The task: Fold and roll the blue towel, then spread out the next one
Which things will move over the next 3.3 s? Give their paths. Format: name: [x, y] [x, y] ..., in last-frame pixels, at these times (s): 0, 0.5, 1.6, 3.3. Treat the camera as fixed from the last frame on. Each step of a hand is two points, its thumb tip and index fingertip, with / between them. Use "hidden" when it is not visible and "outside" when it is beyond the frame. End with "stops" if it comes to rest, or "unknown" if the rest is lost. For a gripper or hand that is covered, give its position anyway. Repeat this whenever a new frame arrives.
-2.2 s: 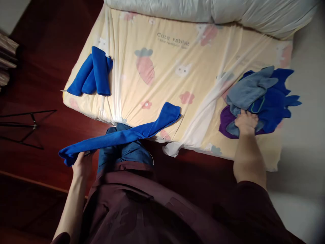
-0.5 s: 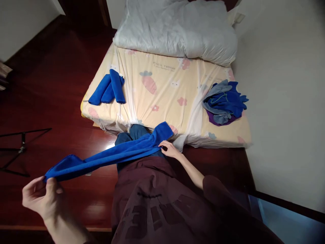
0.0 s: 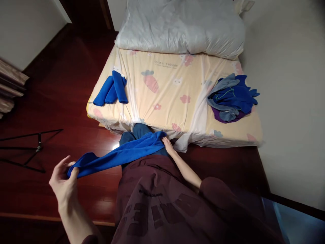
long blue towel: [118, 156] [127, 151] [160, 123] [176, 103]
left hand: [81, 166]/[68, 156] [77, 161]/[73, 157] [93, 118]/[93, 121] [116, 66]/[113, 68]
right hand: [163, 142]/[159, 141] [179, 136]/[177, 136] unknown

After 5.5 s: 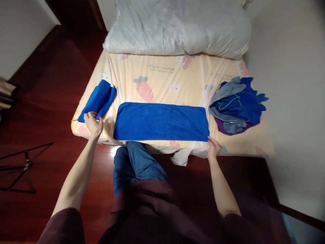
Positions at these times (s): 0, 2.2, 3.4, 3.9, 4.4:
right hand: [210, 141]/[209, 137] [192, 110]/[195, 106] [195, 110]/[200, 107] [156, 126]/[157, 119] [187, 131]/[192, 125]

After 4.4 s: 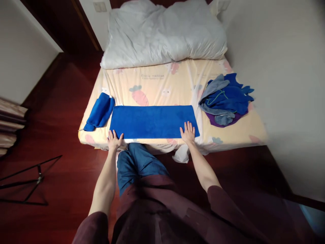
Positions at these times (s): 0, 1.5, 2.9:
left hand: [123, 134]/[113, 130] [159, 160]/[158, 152] [153, 139]/[154, 134]
right hand: [181, 128]/[185, 122] [168, 147]/[168, 140] [157, 167]/[154, 161]

